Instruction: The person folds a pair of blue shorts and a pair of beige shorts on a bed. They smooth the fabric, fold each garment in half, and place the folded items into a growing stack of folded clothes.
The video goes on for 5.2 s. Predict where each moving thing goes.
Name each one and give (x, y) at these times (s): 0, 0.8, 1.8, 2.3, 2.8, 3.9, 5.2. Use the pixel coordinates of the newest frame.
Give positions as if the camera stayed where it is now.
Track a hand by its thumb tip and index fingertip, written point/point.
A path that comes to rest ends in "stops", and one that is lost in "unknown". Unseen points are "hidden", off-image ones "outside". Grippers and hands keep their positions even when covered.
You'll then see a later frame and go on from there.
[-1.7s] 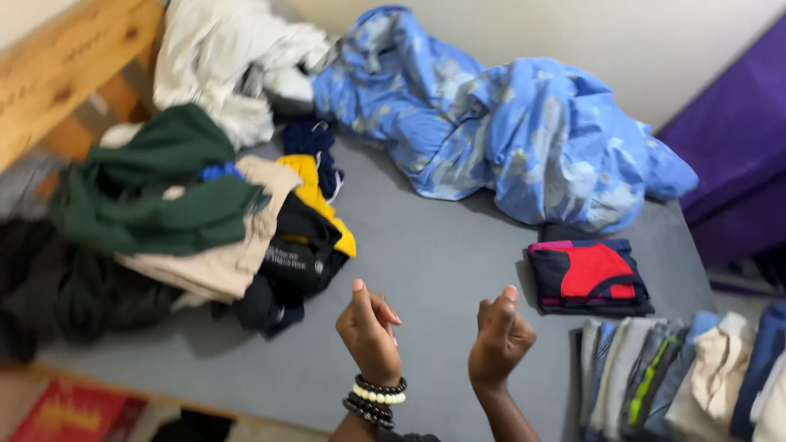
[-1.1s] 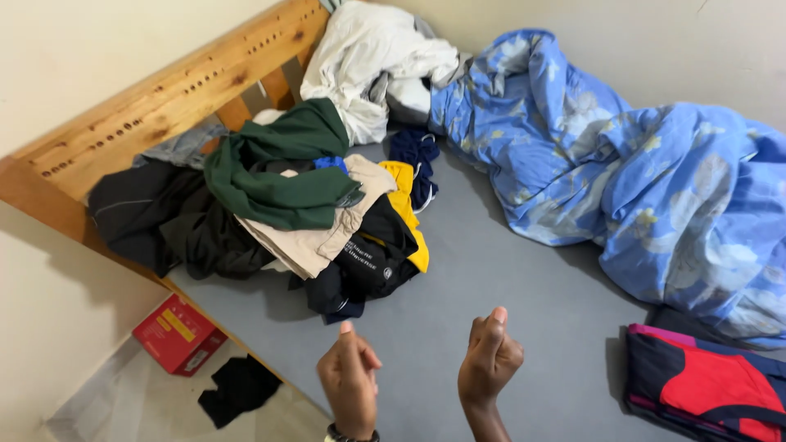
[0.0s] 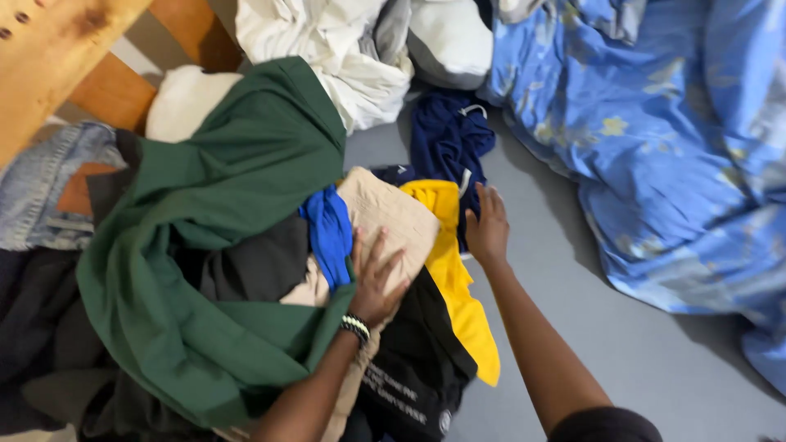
navy blue shorts with white drawstring: (450, 145) hidden outside outside outside outside outside
left hand: (409, 281)/(405, 251) (369, 343)/(403, 333) outside outside unknown

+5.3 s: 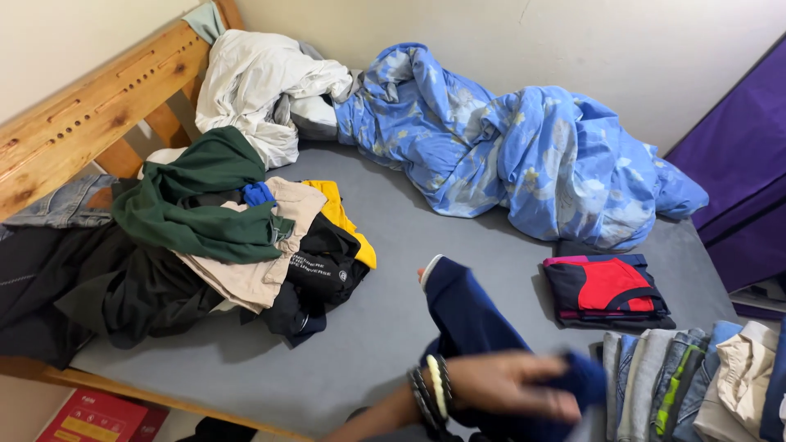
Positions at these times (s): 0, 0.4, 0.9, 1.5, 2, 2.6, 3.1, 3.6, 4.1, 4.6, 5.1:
navy blue shorts with white drawstring: (485, 334) (457, 307) (431, 351) (491, 291) (478, 260) (484, 252) (441, 309) (434, 348) (437, 338) (432, 334) (442, 314)
left hand: (555, 395)/(567, 363) (373, 228)/(403, 233) (460, 276)/(449, 316) (402, 247)/(380, 237) (383, 203)/(375, 197) (387, 201)/(378, 178) (377, 370)/(362, 339) (362, 410)/(351, 400) (375, 398)/(370, 365) (376, 349)/(369, 360) (426, 299)/(439, 302)
right hand: (464, 301)/(453, 287) (545, 286)/(551, 289) (456, 293)/(447, 281) (645, 236)/(646, 234) (591, 260)/(607, 241) (608, 237)/(620, 221) (499, 406)/(516, 379) outside/(491, 437) (495, 430)/(498, 399) (473, 391)/(467, 371) (469, 351)/(470, 352)

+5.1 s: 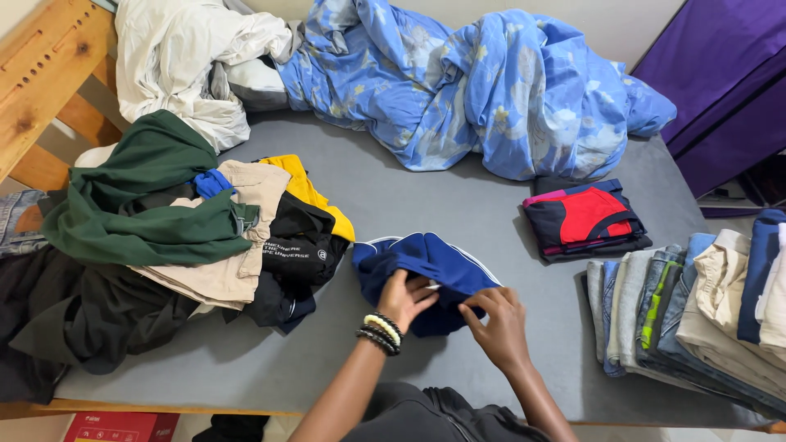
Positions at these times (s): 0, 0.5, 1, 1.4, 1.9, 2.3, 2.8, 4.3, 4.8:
navy blue shorts with white drawstring: (427, 277) (432, 277) (435, 291) (430, 288) (445, 291) (447, 292) (447, 291) (440, 245) (458, 234)
left hand: (409, 265)/(423, 265) (437, 274)/(435, 269) (407, 283)/(434, 291) (450, 284)/(448, 310) (425, 260)/(429, 264) (427, 255)/(436, 256) (415, 258)/(413, 269) (472, 225)/(442, 205) (491, 227)/(469, 201)
right hand: (460, 310)/(460, 310) (476, 288)/(457, 290) (472, 291)/(465, 299) (454, 306)/(448, 319) (445, 323)/(446, 344) (459, 325)/(459, 346) (431, 333)/(430, 343) (533, 223)/(538, 200) (515, 271)/(506, 236)

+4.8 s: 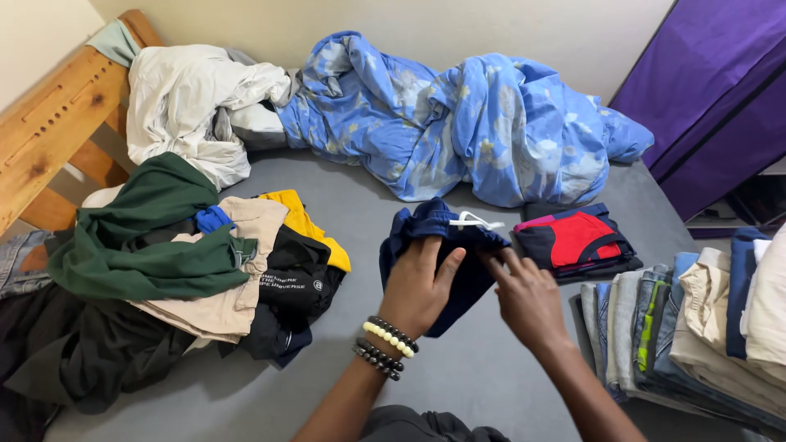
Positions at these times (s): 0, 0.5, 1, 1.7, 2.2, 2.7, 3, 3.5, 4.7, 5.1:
navy blue shorts with white drawstring: (442, 258) (451, 271) (458, 295) (479, 265) (501, 291) (470, 282) (471, 266) (440, 297) (454, 298) (461, 307)
left hand: (466, 248)/(448, 226) (388, 273)/(378, 254) (386, 248)/(354, 236) (341, 208)/(343, 204) (345, 212)/(347, 206) (386, 231)/(387, 241) (425, 240)/(421, 244) (417, 239)/(412, 250) (410, 233)/(409, 252) (417, 246)/(436, 240)
right hand: (501, 293)/(489, 259) (537, 274)/(545, 266) (583, 251)/(586, 236) (625, 224)/(631, 209) (655, 236)/(633, 215) (567, 232)/(557, 236) (512, 247)/(516, 234) (469, 287)/(464, 277) (522, 272)/(523, 258) (523, 277)/(531, 236)

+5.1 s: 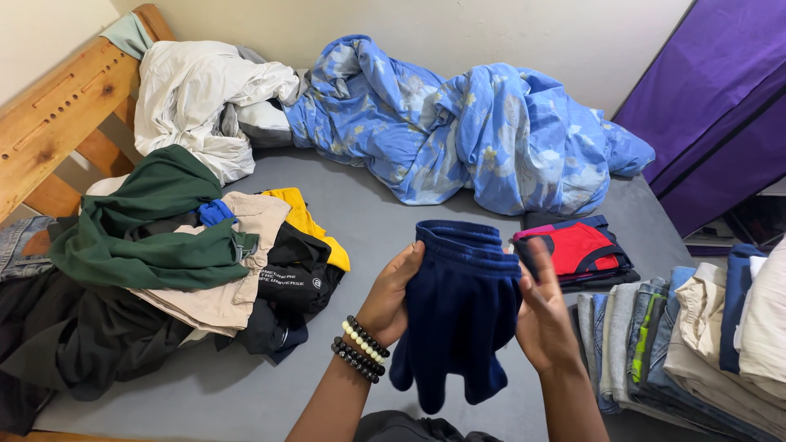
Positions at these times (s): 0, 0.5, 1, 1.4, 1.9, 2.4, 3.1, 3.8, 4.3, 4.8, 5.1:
navy blue shorts with white drawstring: (461, 307) (474, 300) (474, 296) (448, 294) (450, 299) (445, 319) (446, 319) (443, 311) (465, 302) (481, 314) (475, 308)
left hand: (420, 245)/(439, 241) (440, 248)/(450, 249) (429, 247)/(424, 243) (414, 236)/(415, 230) (426, 241)/(421, 243) (427, 257)/(421, 240) (442, 269)/(436, 266) (413, 243)/(407, 243) (420, 244)/(422, 244) (440, 274)/(437, 232) (440, 255)/(439, 239)
right hand: (523, 280)/(532, 241) (526, 287)/(522, 269) (529, 288)/(534, 252) (509, 311)/(507, 268) (504, 329)/(504, 283) (492, 319)/(499, 308) (492, 350)/(501, 337) (508, 306)/(512, 279) (525, 290)/(540, 263) (549, 276)/(559, 231) (555, 277)/(551, 256)

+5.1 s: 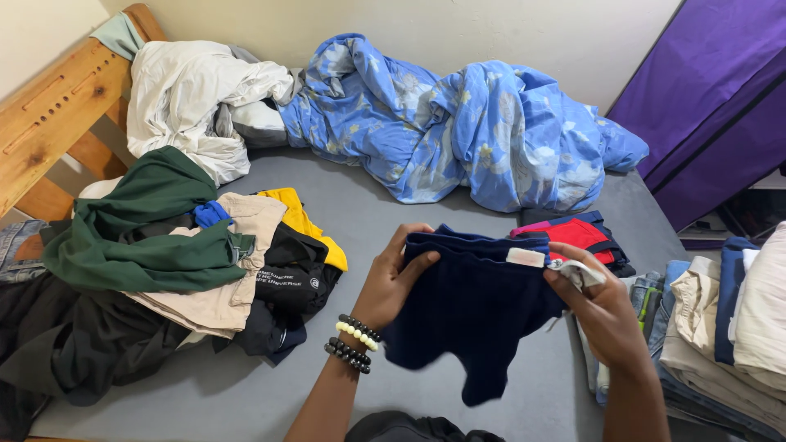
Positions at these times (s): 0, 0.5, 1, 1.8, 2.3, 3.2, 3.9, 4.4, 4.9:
navy blue shorts with white drawstring: (473, 307) (440, 309) (475, 302) (461, 299) (474, 312) (465, 320) (467, 294) (464, 294) (382, 275)
left hand: (437, 254)/(436, 238) (417, 224)/(424, 224) (412, 263)/(424, 247) (405, 298)/(391, 225) (419, 302)/(413, 272) (399, 273)/(398, 249) (374, 270)/(372, 262) (357, 249)/(356, 244) (329, 254)/(346, 243)
right hand: (551, 274)/(548, 253) (530, 291)/(508, 320) (526, 289)/(497, 287) (542, 282)/(527, 280) (542, 288)/(546, 287) (546, 286)/(534, 280) (553, 264)/(553, 247) (509, 264)/(526, 246) (394, 345)/(368, 343)

